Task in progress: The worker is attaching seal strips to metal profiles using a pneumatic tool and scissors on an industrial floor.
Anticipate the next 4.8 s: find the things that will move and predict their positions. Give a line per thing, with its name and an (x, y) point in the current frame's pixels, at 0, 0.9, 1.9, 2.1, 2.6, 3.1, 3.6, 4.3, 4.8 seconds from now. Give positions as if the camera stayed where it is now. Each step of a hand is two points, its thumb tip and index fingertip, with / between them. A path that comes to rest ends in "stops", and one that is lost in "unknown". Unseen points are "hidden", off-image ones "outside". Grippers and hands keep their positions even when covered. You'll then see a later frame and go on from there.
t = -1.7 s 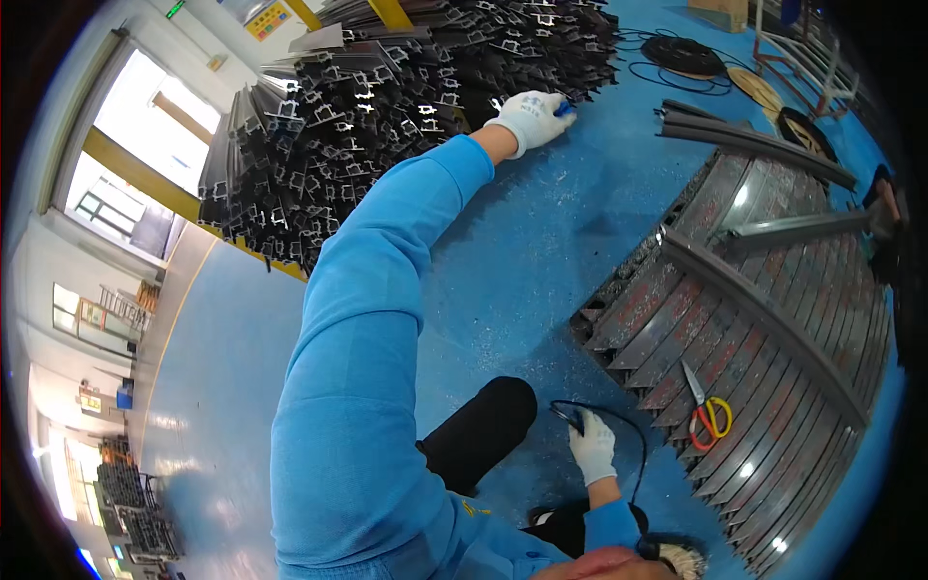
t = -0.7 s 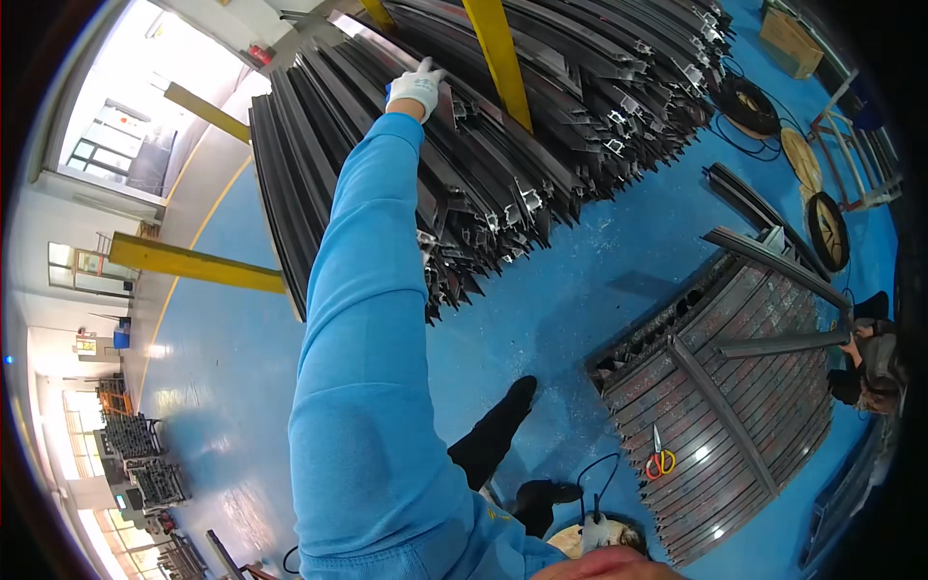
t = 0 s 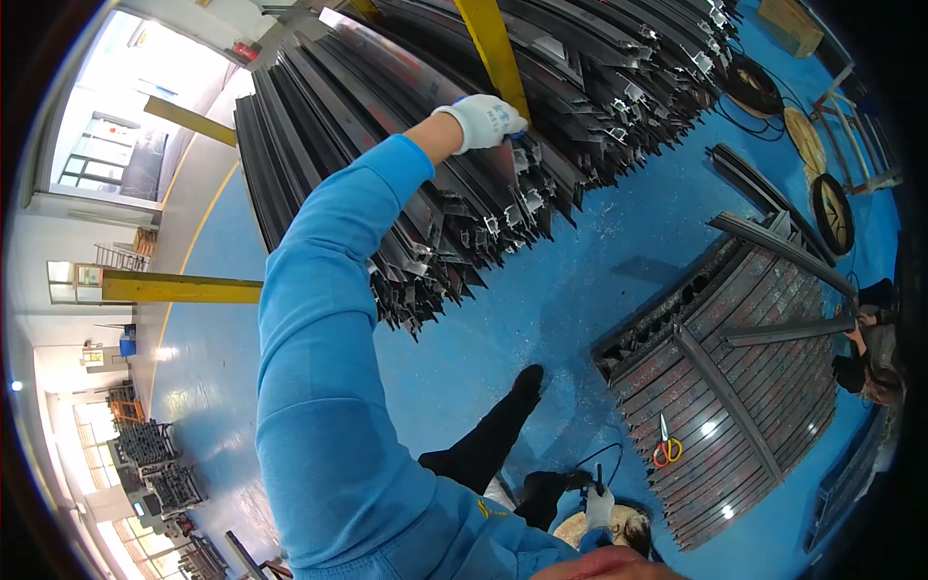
curved dark metal profile with printed film: (731, 399) (731, 399) (724, 402) (717, 414) (687, 469) (667, 443) (599, 397) (586, 376) (600, 347)
black rubber seal strip: (615, 445) (637, 457) (646, 488) (618, 475) (617, 492) (609, 486) (601, 458) (598, 456) (564, 445)
left hand: (497, 135)/(517, 123) (661, 361)/(676, 344) (679, 362)/(692, 351) (672, 385)/(686, 374) (612, 471)/(630, 462) (569, 478)/(581, 465) (544, 466)/(540, 452) (549, 438)/(560, 445) (577, 399)/(588, 405)
right hand: (592, 488)/(590, 489) (575, 472)/(580, 466) (625, 482)/(638, 474) (645, 483)/(643, 472) (654, 468)/(654, 460) (621, 455)/(629, 444) (579, 418)/(585, 409) (586, 398)/(592, 392) (587, 458)/(595, 451)

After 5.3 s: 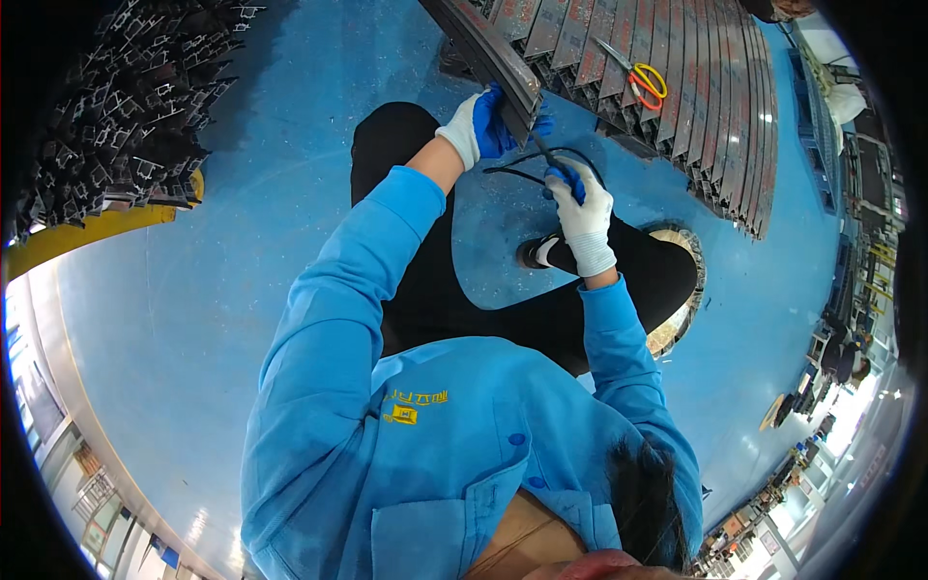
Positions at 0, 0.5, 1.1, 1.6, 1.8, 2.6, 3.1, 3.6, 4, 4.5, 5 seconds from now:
curved dark metal profile with printed film: (471, 36) (479, 39) (491, 47) (493, 49) (495, 50) (488, 45) (471, 37) (466, 34) (468, 26) (476, 35) (470, 28)
black rubber seal strip: (529, 159) (522, 167) (523, 166) (524, 165) (524, 164) (514, 174) (573, 160) (587, 171) (591, 168) (575, 166) (523, 135)
left hand: (501, 84)/(531, 91) (502, 82)/(531, 86) (510, 86)/(535, 91) (509, 89)/(534, 91) (511, 88)/(536, 90) (507, 84)/(532, 87) (508, 74)/(517, 76) (499, 67)/(514, 69) (501, 67)/(521, 69) (508, 69)/(523, 72) (518, 72)/(529, 74)
right hand: (555, 182)/(560, 165) (544, 186)/(553, 165) (554, 189)/(557, 179) (554, 195)/(559, 174) (549, 191)/(555, 170) (534, 173)/(536, 141) (527, 180)/(523, 146) (527, 198)/(521, 162) (524, 183)/(521, 140) (538, 195)/(532, 158) (540, 176)/(537, 139)

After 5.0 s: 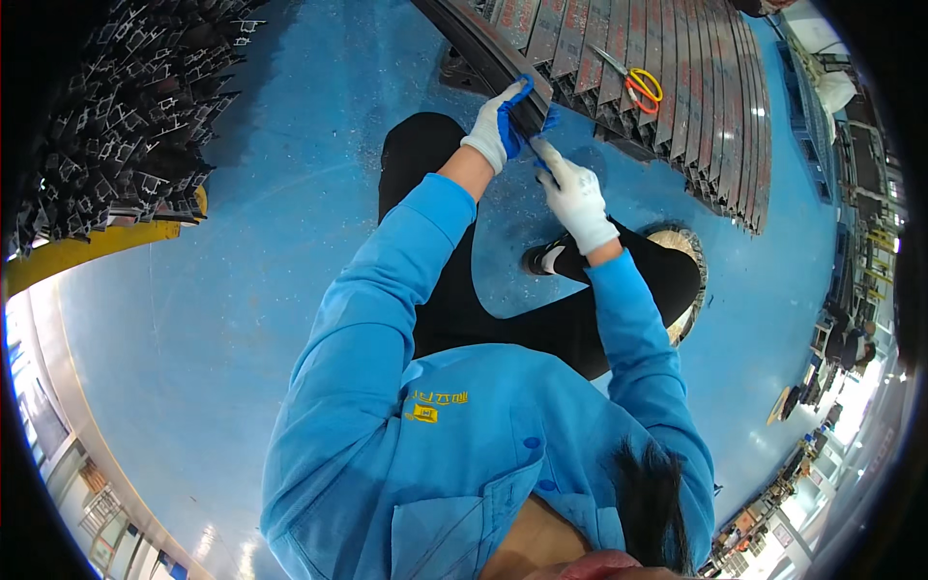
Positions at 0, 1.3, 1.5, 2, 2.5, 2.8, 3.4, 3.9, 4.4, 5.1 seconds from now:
curved dark metal profile with printed film: (476, 41) (471, 16) (463, 18) (464, 17) (467, 20) (474, 25) (485, 29) stops
black rubber seal strip: (531, 145) (546, 136) (562, 163) (566, 163) (563, 160) (564, 158) (572, 162) (573, 161) (565, 156) (581, 169)
left hand: (523, 83)/(533, 85) (541, 84)/(549, 90) (537, 83)/(546, 88) (538, 80)/(546, 82) (536, 79)/(545, 79) (533, 79)/(541, 79) (547, 87)/(554, 88) (558, 82)/(562, 90) (560, 95)/(566, 95) (549, 87)/(559, 86)
right hand: (548, 185)/(544, 149) (562, 165)/(548, 130) (577, 192)/(565, 154) (581, 197)/(571, 159) (581, 193)/(569, 155) (569, 182)/(561, 141) (579, 187)/(572, 151) (582, 185)/(571, 148) (579, 180)/(567, 143) (593, 197)/(584, 160)

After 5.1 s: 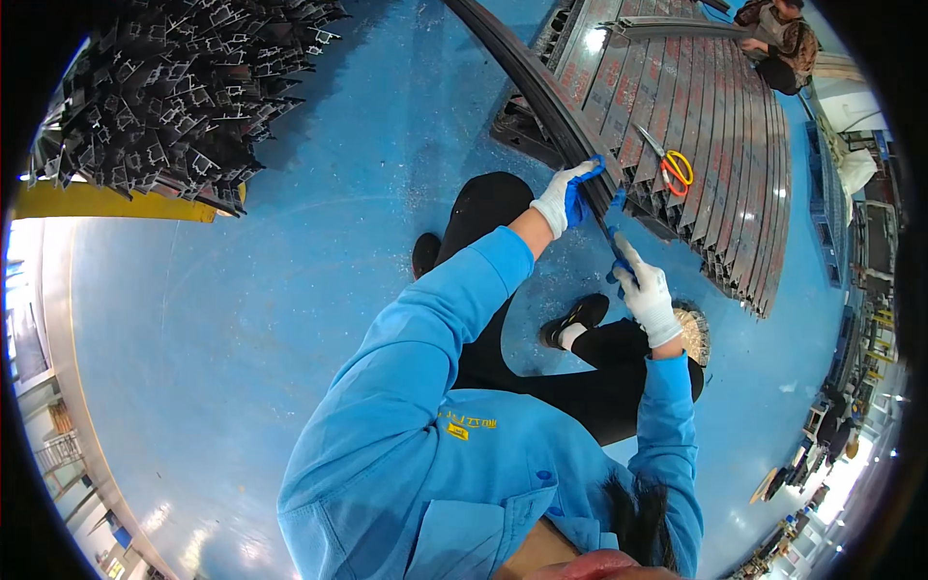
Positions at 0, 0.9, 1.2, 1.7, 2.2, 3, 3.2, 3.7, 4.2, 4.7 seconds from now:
curved dark metal profile with printed film: (545, 93) (554, 110) (554, 110) (537, 90) (536, 86) (544, 97) (553, 106) (567, 110) (570, 124) (567, 111)
scissors with yellow and orange handles: (667, 162) (667, 162) (667, 162) (667, 162) (667, 162) (667, 162) (667, 162) (668, 164) (678, 212) (617, 314)
black rubber seal strip: (610, 242) (606, 240) (603, 234) (600, 237) (598, 231) (596, 224) (609, 234) (609, 259) (620, 256) (628, 266)
left hand: (594, 160)/(602, 160) (594, 162)/(601, 161) (596, 162)/(603, 163) (593, 165)/(591, 176) (594, 168)/(596, 165) (578, 172)/(593, 174) (581, 185)/(597, 190) (592, 206)/(605, 211) (599, 200)/(617, 206) (601, 192)/(625, 208)
right hand: (617, 270)/(615, 234) (618, 280)/(618, 251) (604, 257)/(604, 222) (605, 265)/(599, 231) (605, 255)/(601, 221) (595, 235)/(593, 204) (620, 238)/(615, 214) (669, 172)/(681, 164) (667, 218)/(676, 206) (627, 314)/(598, 307)

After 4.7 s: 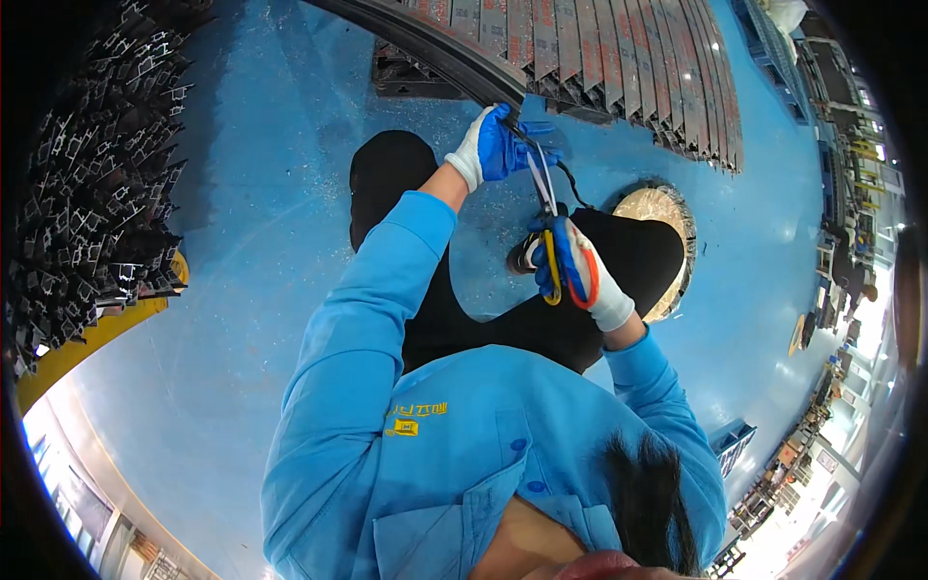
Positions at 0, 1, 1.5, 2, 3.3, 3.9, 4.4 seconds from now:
curved dark metal profile with printed film: (432, 41) (444, 49) (444, 47) (442, 45) (391, 35) (430, 61) outside
scissors with yellow and orange handles: (557, 232) (546, 209) (550, 210) (589, 197) (563, 43) stops
left hand: (502, 106)/(537, 112) (505, 107)/(541, 114) (507, 107)/(545, 113) (508, 108)/(544, 113) (497, 110)/(525, 118) (447, 61)/(468, 63) (583, 73)/(586, 59)
right hand: (571, 228)/(539, 229) (538, 209)/(535, 215) (543, 206)/(539, 214) (575, 198)/(578, 196) (512, 87)/(527, 82) (602, 166)/(610, 137) (704, 271)/(721, 241)

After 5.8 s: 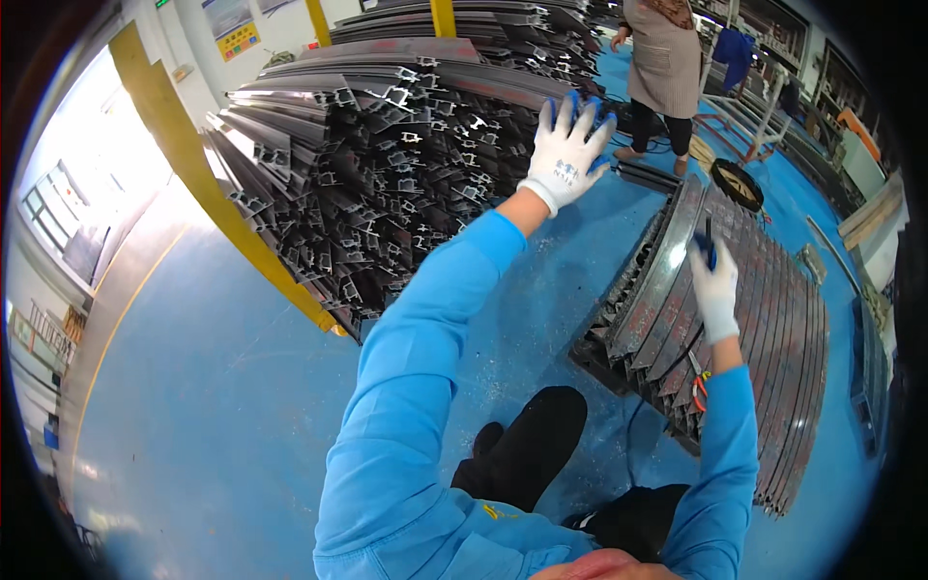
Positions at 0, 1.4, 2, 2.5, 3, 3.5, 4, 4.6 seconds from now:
black rubber seal strip: (674, 365) (666, 382) (682, 389) (685, 389) (669, 390) (661, 394) stops
left hand: (601, 154)/(604, 116) (571, 240)/(584, 219) (605, 355)/(613, 328) (607, 342)/(615, 325) (599, 351)/(605, 328) (617, 350)/(611, 334) (599, 332)/(600, 333) (607, 333)/(601, 335)
right hand: (694, 249)/(704, 238) (668, 414)/(676, 408) (656, 419)/(658, 417) (656, 406)/(656, 409) (631, 345)/(629, 348) stops

